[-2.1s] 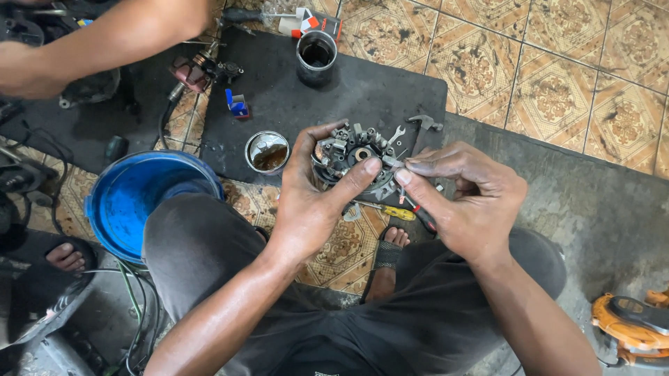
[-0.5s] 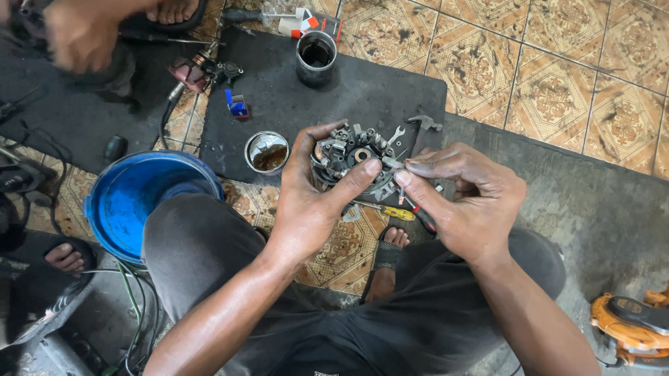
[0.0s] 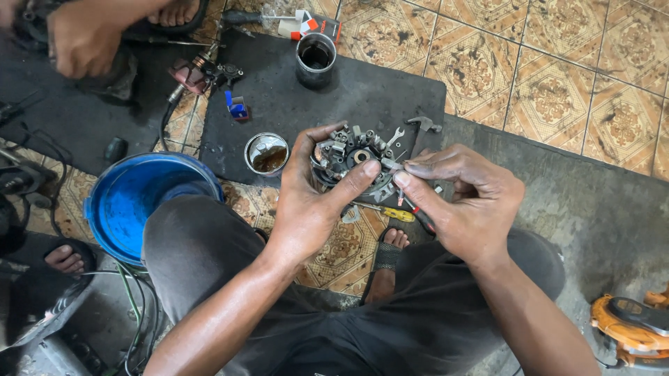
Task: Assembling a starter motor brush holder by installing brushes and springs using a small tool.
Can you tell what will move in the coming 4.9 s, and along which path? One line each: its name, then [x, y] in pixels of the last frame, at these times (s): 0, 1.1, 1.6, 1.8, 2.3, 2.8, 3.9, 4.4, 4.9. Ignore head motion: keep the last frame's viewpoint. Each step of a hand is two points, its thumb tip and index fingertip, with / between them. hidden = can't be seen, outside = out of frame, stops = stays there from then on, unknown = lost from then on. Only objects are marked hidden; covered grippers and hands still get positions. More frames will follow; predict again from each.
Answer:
carbon brush with copper lead: [398, 168] [399, 168] [399, 169] [399, 169] [400, 168] [401, 175] [406, 180] [406, 183] [406, 190]
left hand: [371, 172]/[347, 129] [373, 171]/[349, 129] [375, 171]/[347, 129] [373, 171]/[347, 131] [375, 171]/[348, 129] [373, 173]/[352, 130] [373, 173]/[355, 132] [375, 175]/[361, 134] [376, 178]/[369, 140]
right hand: [405, 180]/[418, 178] [405, 180]/[419, 179] [404, 179]/[419, 179] [405, 180]/[420, 180] [405, 179]/[423, 180] [400, 188]/[424, 184] [411, 186]/[421, 175] [414, 190]/[422, 179] [412, 195]/[413, 183]

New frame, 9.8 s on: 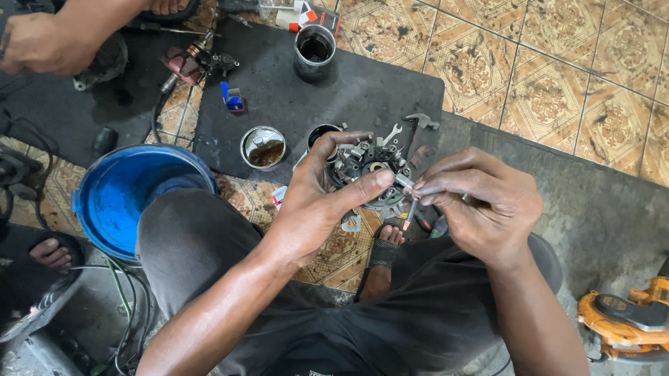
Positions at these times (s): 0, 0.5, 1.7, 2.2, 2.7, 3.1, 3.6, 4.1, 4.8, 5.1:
round metal starter brush holder: [371, 174] [372, 174] [379, 216] stops
carbon brush with copper lead: [413, 192] [413, 194] [406, 266] stops
left hand: [385, 180]/[372, 141] [386, 182]/[374, 142] [378, 260]/[399, 159] [380, 265]/[401, 161] stops
right hand: [424, 191]/[426, 187] [423, 190]/[425, 187] [408, 294]/[406, 274] [414, 293]/[414, 275] [410, 298]/[402, 276] stops

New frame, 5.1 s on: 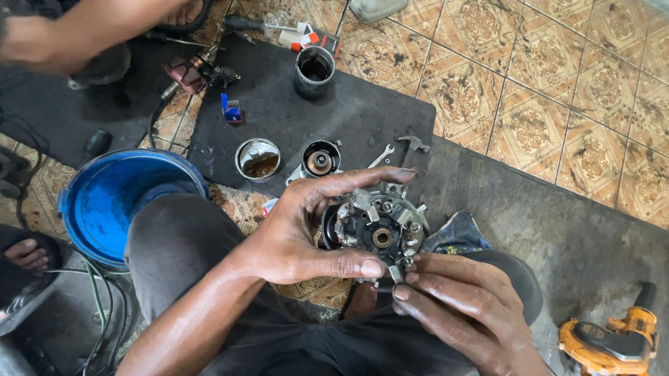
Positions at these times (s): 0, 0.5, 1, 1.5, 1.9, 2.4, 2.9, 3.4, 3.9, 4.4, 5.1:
round metal starter brush holder: [378, 233] [377, 233] [376, 235] [376, 235] [375, 233] [371, 182] [368, 177] [370, 178] [369, 178] [372, 181] [373, 183]
carbon brush with copper lead: [398, 283] [398, 283] [395, 285] [395, 287] [395, 284] [410, 224] [434, 185] [435, 187] [434, 186] [432, 185] [431, 198]
left hand: [375, 279]/[398, 177] [374, 278]/[399, 179] [373, 275]/[398, 181] [372, 279]/[399, 183] [372, 276]/[399, 180] [378, 209]/[380, 132] [372, 194]/[371, 129] [374, 195]/[374, 131] [374, 194]/[375, 131] [376, 197]/[381, 134] [378, 201]/[380, 137]
right hand: [398, 312]/[394, 290] [401, 306]/[407, 289] [387, 303]/[390, 294] [388, 305]/[389, 298] [389, 306]/[390, 293] [429, 223]/[442, 217] [446, 206]/[456, 179] [450, 203]/[459, 176] [447, 204]/[455, 181] [436, 203]/[450, 185] [423, 212]/[436, 177]

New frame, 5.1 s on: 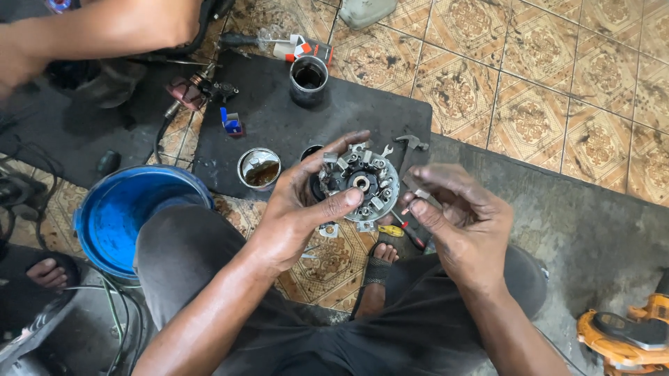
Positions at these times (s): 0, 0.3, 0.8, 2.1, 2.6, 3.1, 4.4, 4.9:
carbon brush with copper lead: [420, 195] [417, 187] [420, 194] [413, 190] [415, 188] [437, 184] [401, 208] [399, 206]
left hand: [362, 201]/[363, 141] [363, 202]/[364, 142] [362, 203]/[365, 142] [363, 202]/[366, 144] [364, 203]/[365, 143] [362, 189]/[369, 144] [352, 178]/[363, 138] [342, 171]/[361, 134]
right hand: [413, 210]/[422, 175] [417, 204]/[424, 186] [418, 212]/[435, 201] [420, 207]/[422, 182] [418, 214]/[429, 185] [434, 207]/[455, 179] [405, 222]/[412, 211] [404, 220]/[415, 214]

